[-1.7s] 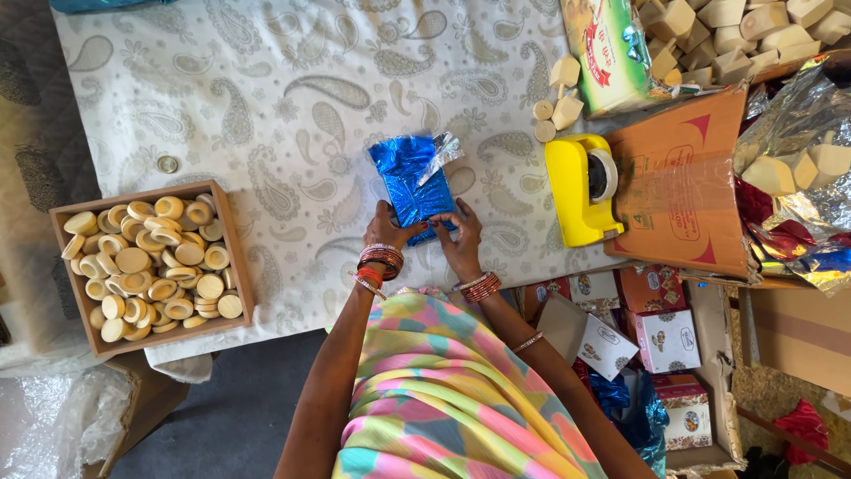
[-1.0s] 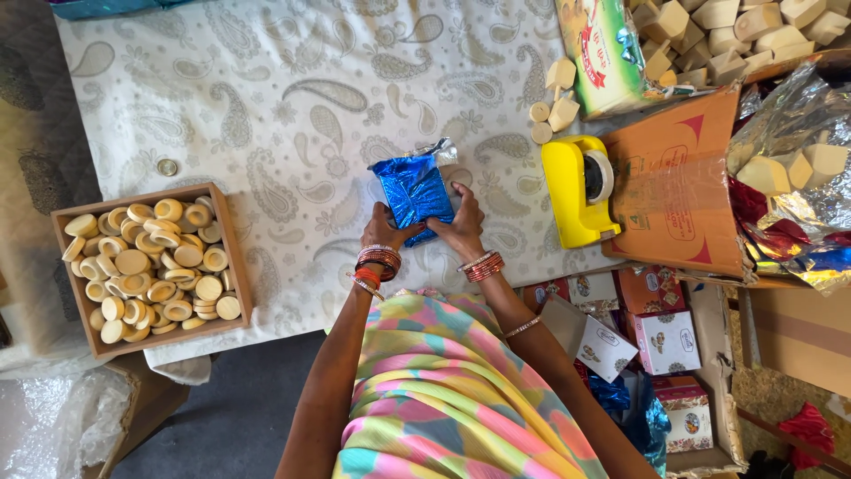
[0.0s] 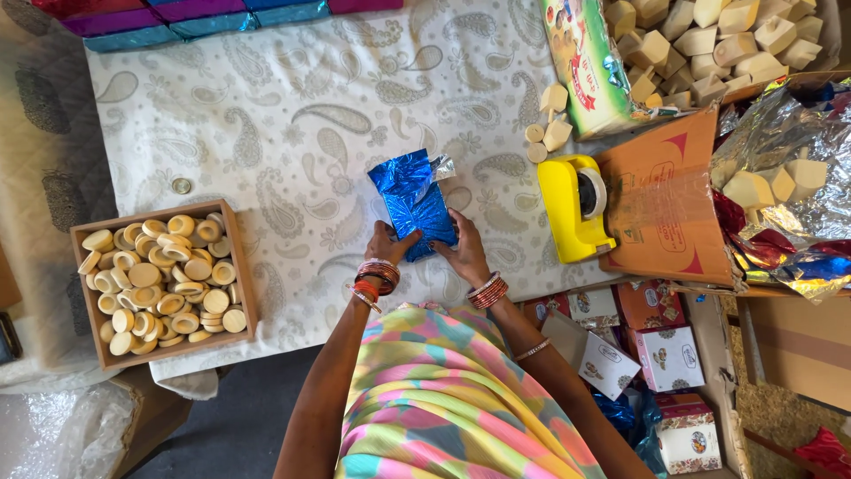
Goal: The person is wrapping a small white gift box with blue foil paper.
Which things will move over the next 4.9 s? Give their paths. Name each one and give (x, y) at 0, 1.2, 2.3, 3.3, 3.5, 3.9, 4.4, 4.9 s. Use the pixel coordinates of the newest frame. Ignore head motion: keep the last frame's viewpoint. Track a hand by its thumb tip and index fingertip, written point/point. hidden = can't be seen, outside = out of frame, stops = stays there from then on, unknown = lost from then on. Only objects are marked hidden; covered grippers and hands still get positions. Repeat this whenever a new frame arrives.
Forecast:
left hand: (419, 235)/(389, 233) (404, 257)/(391, 244) (396, 229)/(366, 194) (406, 238)/(388, 209) (405, 237)/(377, 207) (402, 238)/(390, 215) (404, 240)/(384, 210) (396, 238)/(390, 213)
right hand: (431, 246)/(450, 207) (431, 218)/(424, 196) (426, 254)/(430, 192) (411, 236)/(419, 217) (420, 245)/(420, 237) (442, 210)/(436, 196) (405, 218)/(398, 216) (459, 179)/(456, 143)

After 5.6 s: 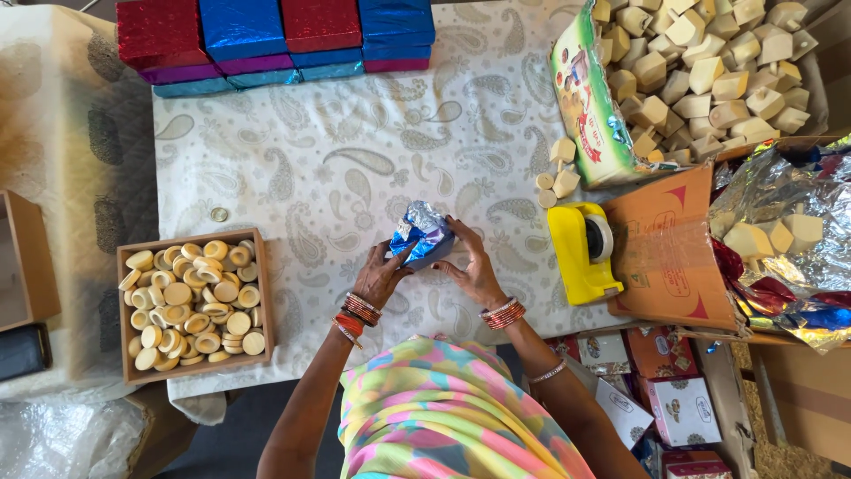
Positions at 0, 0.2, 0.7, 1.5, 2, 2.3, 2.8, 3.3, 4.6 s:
small gift box in blue foil: (423, 238) (422, 241) (420, 241) (423, 231) (432, 225) (427, 229) (429, 256) (433, 260) (439, 259)
left hand: (413, 271)/(414, 241) (411, 270)/(418, 242) (408, 269)/(417, 240) (410, 260)/(409, 229) (427, 248)/(426, 226) (415, 249)/(421, 235) (413, 278)/(420, 269) (428, 284)/(431, 266) (430, 285)/(436, 270)
right hand: (433, 269)/(448, 222) (434, 272)/(429, 232) (439, 263)/(422, 236) (437, 257)/(437, 218) (444, 244)/(452, 215) (443, 250)/(437, 225) (444, 281)/(432, 266) (444, 286)/(437, 272) (455, 259)/(459, 226)

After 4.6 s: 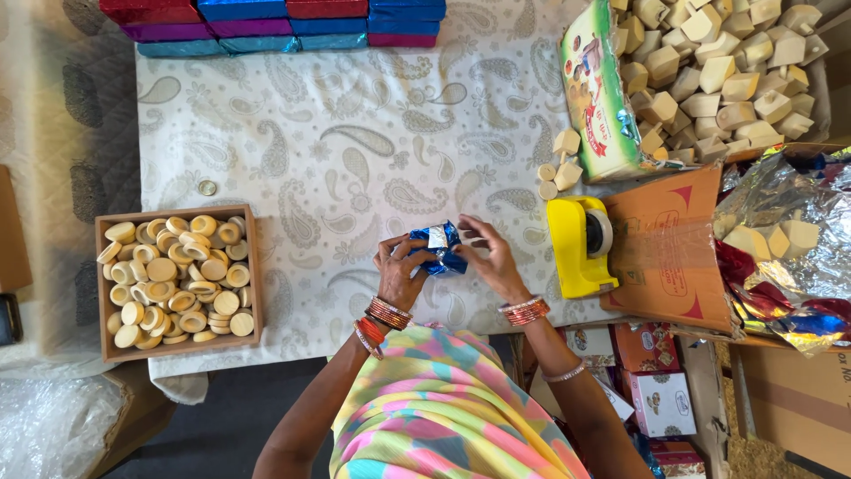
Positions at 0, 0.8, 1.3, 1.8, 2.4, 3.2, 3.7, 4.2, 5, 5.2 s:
right hand: (455, 250)/(461, 216) (454, 263)/(440, 255) (447, 258)/(440, 249) (444, 255)/(436, 246) (446, 257)/(441, 246) (462, 261)/(450, 254) (462, 271)/(454, 243) (454, 261)/(450, 242) (448, 255)/(447, 247) (448, 254)/(445, 243)

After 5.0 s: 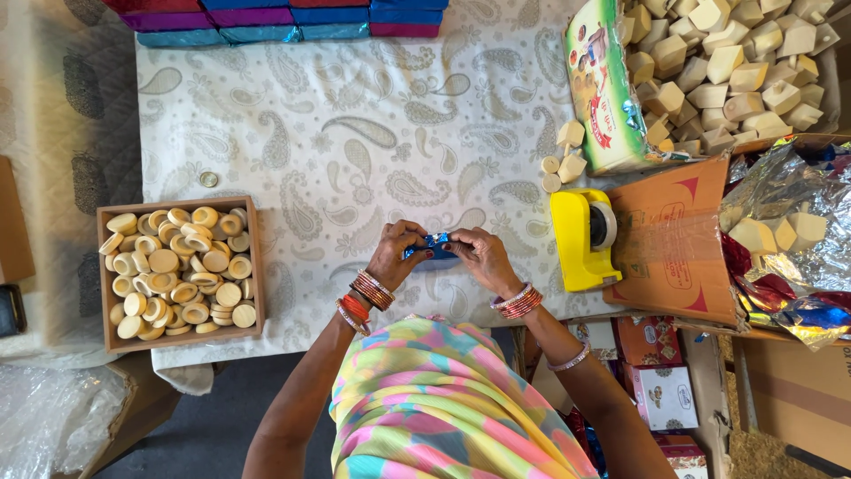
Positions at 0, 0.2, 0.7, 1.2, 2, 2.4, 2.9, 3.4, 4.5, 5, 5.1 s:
small gift box in blue foil: (435, 249) (435, 249) (431, 258) (433, 271) (430, 273) (431, 272) (438, 277) (438, 278) (442, 274) stops
left hand: (428, 258)/(424, 247) (427, 259)/(425, 246) (427, 271)/(424, 258) (429, 290)/(428, 280) (437, 293)/(425, 263) (443, 292)/(429, 257) (443, 295)/(427, 258) (444, 294)/(428, 258) (446, 290)/(448, 262) (443, 287)/(439, 268) (444, 285)/(439, 269)
right hand: (448, 249)/(448, 240) (449, 247)/(446, 237) (448, 261)/(451, 254) (450, 284)/(449, 277) (448, 284)/(448, 276) (446, 283)/(449, 274) (452, 273)/(440, 258) (446, 273)/(438, 267) (459, 266)/(457, 258) stops

